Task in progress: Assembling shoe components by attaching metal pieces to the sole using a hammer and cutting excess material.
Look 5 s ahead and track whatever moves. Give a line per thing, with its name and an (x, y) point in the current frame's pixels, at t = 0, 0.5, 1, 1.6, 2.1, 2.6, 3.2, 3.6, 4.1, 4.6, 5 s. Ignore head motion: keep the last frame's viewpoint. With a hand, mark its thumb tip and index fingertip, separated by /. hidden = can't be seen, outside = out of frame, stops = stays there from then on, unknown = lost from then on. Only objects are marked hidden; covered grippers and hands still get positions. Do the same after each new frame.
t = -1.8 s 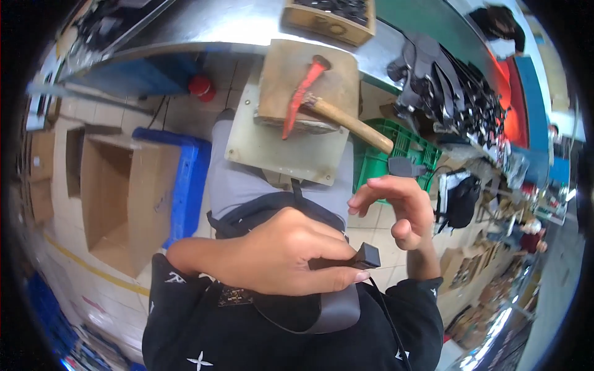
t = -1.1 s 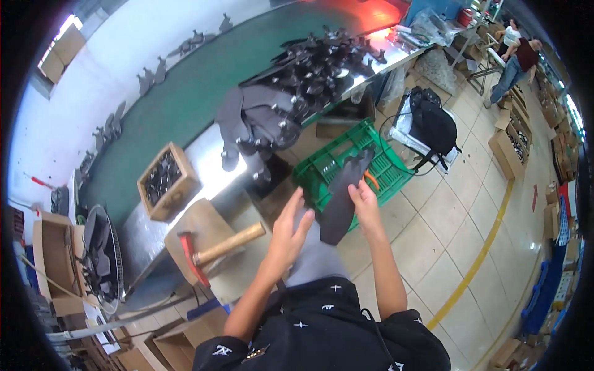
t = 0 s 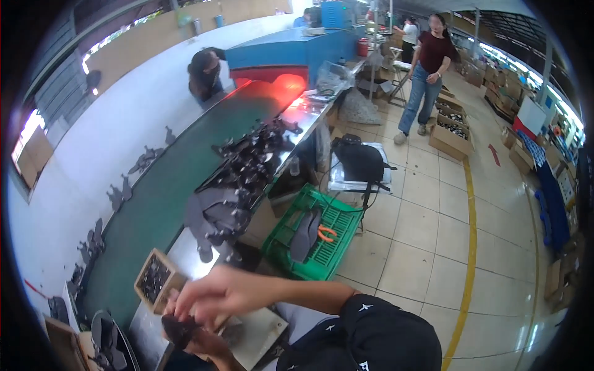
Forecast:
red-headed hammer with wooden handle: (234, 311) (248, 299) (302, 299) (289, 307) (229, 275) (215, 301) (208, 297) (206, 297) (182, 293) (193, 311) (191, 295)
black high-heel shoe sole: (181, 331) (198, 363) (211, 347) (211, 347) (211, 347) (211, 347) (211, 347) (211, 347) (226, 334) stops
small black heel tip with metal pin: hidden hidden hidden hidden (193, 323) (205, 345) (201, 340) (202, 338) (189, 313) (192, 325) (193, 314)
left hand: (190, 311)/(162, 297) (177, 335)/(157, 328) (153, 282)/(147, 277) (147, 277)/(142, 273) (189, 330)/(173, 316) (214, 348)/(192, 342) (199, 351)/(182, 343) (187, 338)/(156, 330) (198, 316)/(191, 313) stops
right hand: (195, 318)/(184, 313) (273, 292)/(260, 289) (296, 310)/(295, 306) (292, 314)/(287, 308) (211, 311)/(200, 299) (205, 341)/(199, 335) (206, 334)/(202, 328) (205, 336)/(202, 331) (190, 312)/(188, 309) (199, 313)/(188, 311) (199, 313)/(193, 305)

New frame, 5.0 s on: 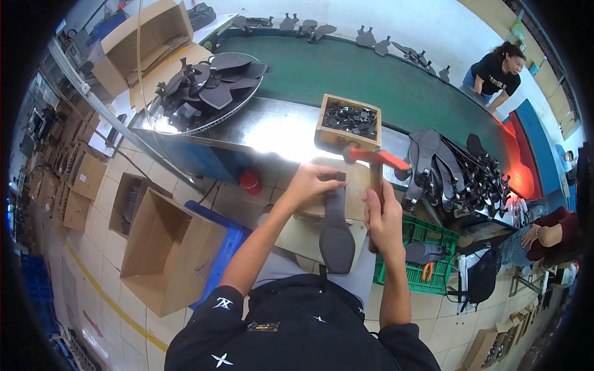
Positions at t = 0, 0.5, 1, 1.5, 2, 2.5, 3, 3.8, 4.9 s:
red-headed hammer with wooden handle: (376, 174) (362, 190) (359, 194) (409, 195) (346, 210) stops
black high-heel shoe sole: (336, 225) (338, 229) (335, 226) (334, 230) (316, 306) (309, 349) (315, 325) (387, 271) (481, 151)
small black heel tip with metal pin: (341, 176) (341, 183) (342, 190) (343, 197) (349, 277) (357, 326) (349, 290) hidden hidden
left hand: (338, 184)/(340, 174) (337, 185)/(342, 175) (337, 199)/(318, 148) (336, 206)/(339, 199) (341, 291)/(322, 294) (328, 341)/(334, 337) (334, 313)/(325, 310) (370, 291)/(379, 276) (254, 135)/(257, 125)
right hand: (368, 194)/(370, 182) (362, 210)/(367, 192) (354, 214)/(359, 201) (392, 212)/(398, 192) (354, 290)/(343, 263) (353, 337)/(350, 311) (364, 291)/(342, 268) (405, 262)/(409, 245) (477, 153)/(480, 150)

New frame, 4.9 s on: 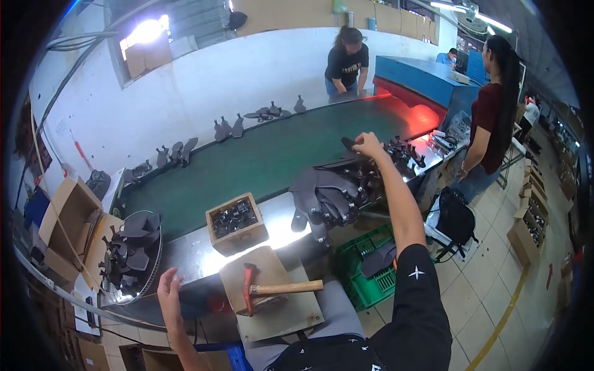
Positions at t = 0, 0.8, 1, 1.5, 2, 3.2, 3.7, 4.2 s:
red-headed hammer with wooden handle: (273, 289) (273, 289) (283, 286) (390, 293) (366, 277) (334, 277) (319, 265) (250, 243)
black high-heel shoe sole: hidden (224, 313) (248, 337) (254, 289) (254, 289) (254, 289) (254, 289) (272, 303)
small black heel tip with metal pin: hidden hidden hidden hidden hidden (276, 300) (281, 298) (249, 262)
left hand: (174, 277)/(173, 268) (244, 312)/(210, 279) (234, 301)/(222, 280) (230, 215)/(223, 211) (229, 210)/(225, 206) (269, 315)/(268, 307) (273, 303)/(264, 295) (252, 271)/(243, 265)
right hand: (357, 148)/(359, 142) (259, 293)/(264, 239) (309, 294)/(303, 275) (373, 308)/(373, 314) (359, 284)/(355, 278) (282, 310)/(277, 295) (290, 304)/(288, 294) (253, 261)/(253, 255)

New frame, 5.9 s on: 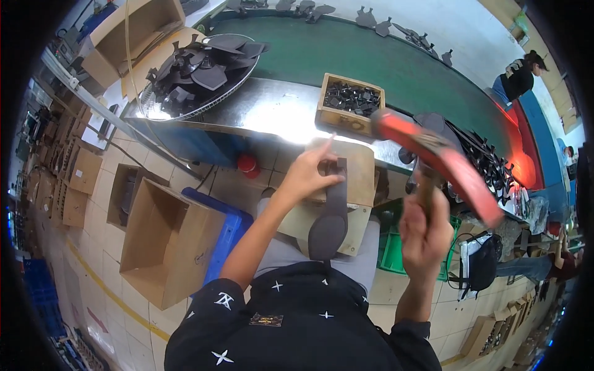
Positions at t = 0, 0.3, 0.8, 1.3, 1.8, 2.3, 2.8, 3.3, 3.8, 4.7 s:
red-headed hammer with wooden handle: (430, 176) (445, 183) (364, 168) (355, 193) (355, 193) (355, 193) (355, 193) (378, 232) (406, 257) (435, 210)
black high-heel shoe sole: (331, 213) (332, 214) (332, 280) (337, 309) (282, 205) (251, 46) hidden hidden hidden hidden
black high-heel shoe sole: hidden hidden hidden hidden hidden hidden (397, 148) (337, 203) (343, 183) (343, 183)
small black heel tip with metal pin: (342, 163) (340, 164) (354, 227) (364, 265) hidden hidden hidden hidden hidden hidden
left hand: (341, 176)/(335, 142) (341, 181)/(330, 135) (349, 246)/(337, 242) (363, 279)/(366, 296) (290, 205)/(292, 185) (231, 72)/(221, 61) (365, 130)/(366, 100) (348, 169)/(335, 136) (355, 103)/(356, 102) (379, 223)/(382, 209)
right hand: (404, 207)/(412, 179) (414, 203)/(418, 181) (376, 187)/(376, 164) (385, 259)/(344, 261) (474, 233)/(463, 222) (460, 186)/(472, 187) (385, 154)/(356, 142) (383, 262)/(394, 259) (397, 255)/(393, 256) (394, 230)/(390, 206)

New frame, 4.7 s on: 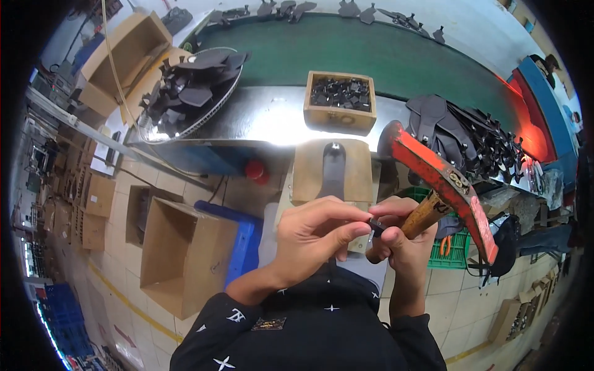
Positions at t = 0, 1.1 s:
red-headed hammer with wooden handle: (430, 206) (417, 200)
small black heel tip with metal pin: (375, 228) (367, 218)
left hand: (361, 229)/(364, 213) (359, 229)/(359, 181)
right hand: (379, 235)/(376, 208) (374, 223)/(375, 211)

